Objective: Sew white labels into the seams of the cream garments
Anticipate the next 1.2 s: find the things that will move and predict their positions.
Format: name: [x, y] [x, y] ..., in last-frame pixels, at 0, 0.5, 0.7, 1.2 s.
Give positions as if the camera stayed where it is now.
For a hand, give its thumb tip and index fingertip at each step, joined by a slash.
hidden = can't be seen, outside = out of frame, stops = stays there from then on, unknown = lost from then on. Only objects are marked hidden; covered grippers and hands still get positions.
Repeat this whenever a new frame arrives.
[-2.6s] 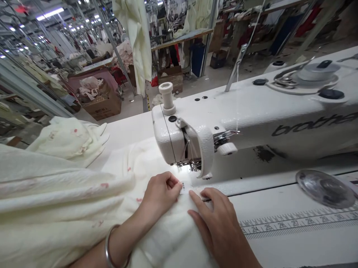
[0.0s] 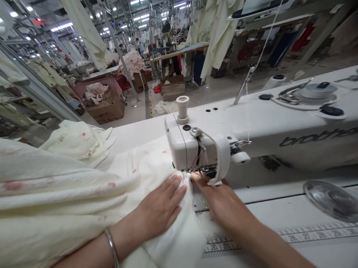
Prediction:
left hand: [179, 206]/[186, 187] [178, 203]/[186, 186] [177, 203]/[186, 187] [177, 195]/[183, 183]
right hand: [204, 187]/[188, 179] [204, 198]/[187, 184] [204, 197]/[187, 183] [209, 196]/[189, 181]

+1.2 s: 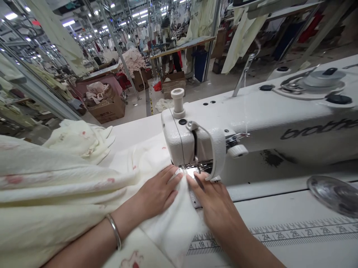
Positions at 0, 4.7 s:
right hand: [210, 192]/[189, 177] outside

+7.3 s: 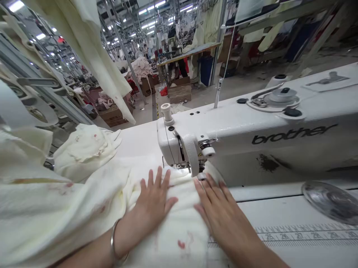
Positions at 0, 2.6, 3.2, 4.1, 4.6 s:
cream garment with pink print: [106, 208] [44, 219] [44, 219] [114, 207] [116, 204]
small white label: hidden hidden [187, 233] [177, 180] [184, 190]
left hand: [174, 197]/[169, 175] [190, 265]/[183, 227] [188, 234]/[181, 230] [173, 178]/[173, 181] [180, 182]/[178, 186]

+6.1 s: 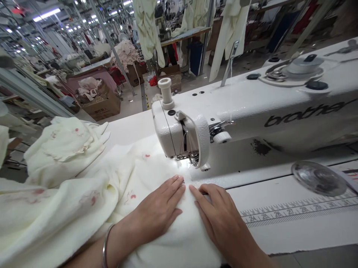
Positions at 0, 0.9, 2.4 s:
cream garment with pink print: [106, 208] [109, 201] [107, 198]
small white label: [185, 180] [182, 168] [178, 165]
left hand: [180, 209]/[187, 187] [175, 194]/[183, 177] [172, 185]/[177, 174]
right hand: [204, 201]/[191, 187] [207, 177]/[186, 168] [201, 178]/[184, 168]

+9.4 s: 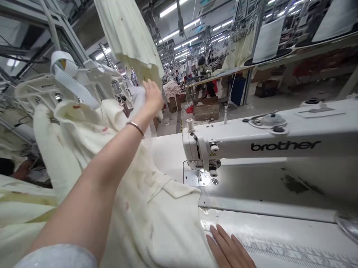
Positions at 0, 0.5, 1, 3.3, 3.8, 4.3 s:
cream garment with pink print: hidden hidden [137, 179] [117, 167] stops
small white label: hidden hidden hidden [137, 111] [192, 208] [191, 207]
thin translucent white sheet: [138, 104] [145, 116] [155, 130] hidden hidden hidden

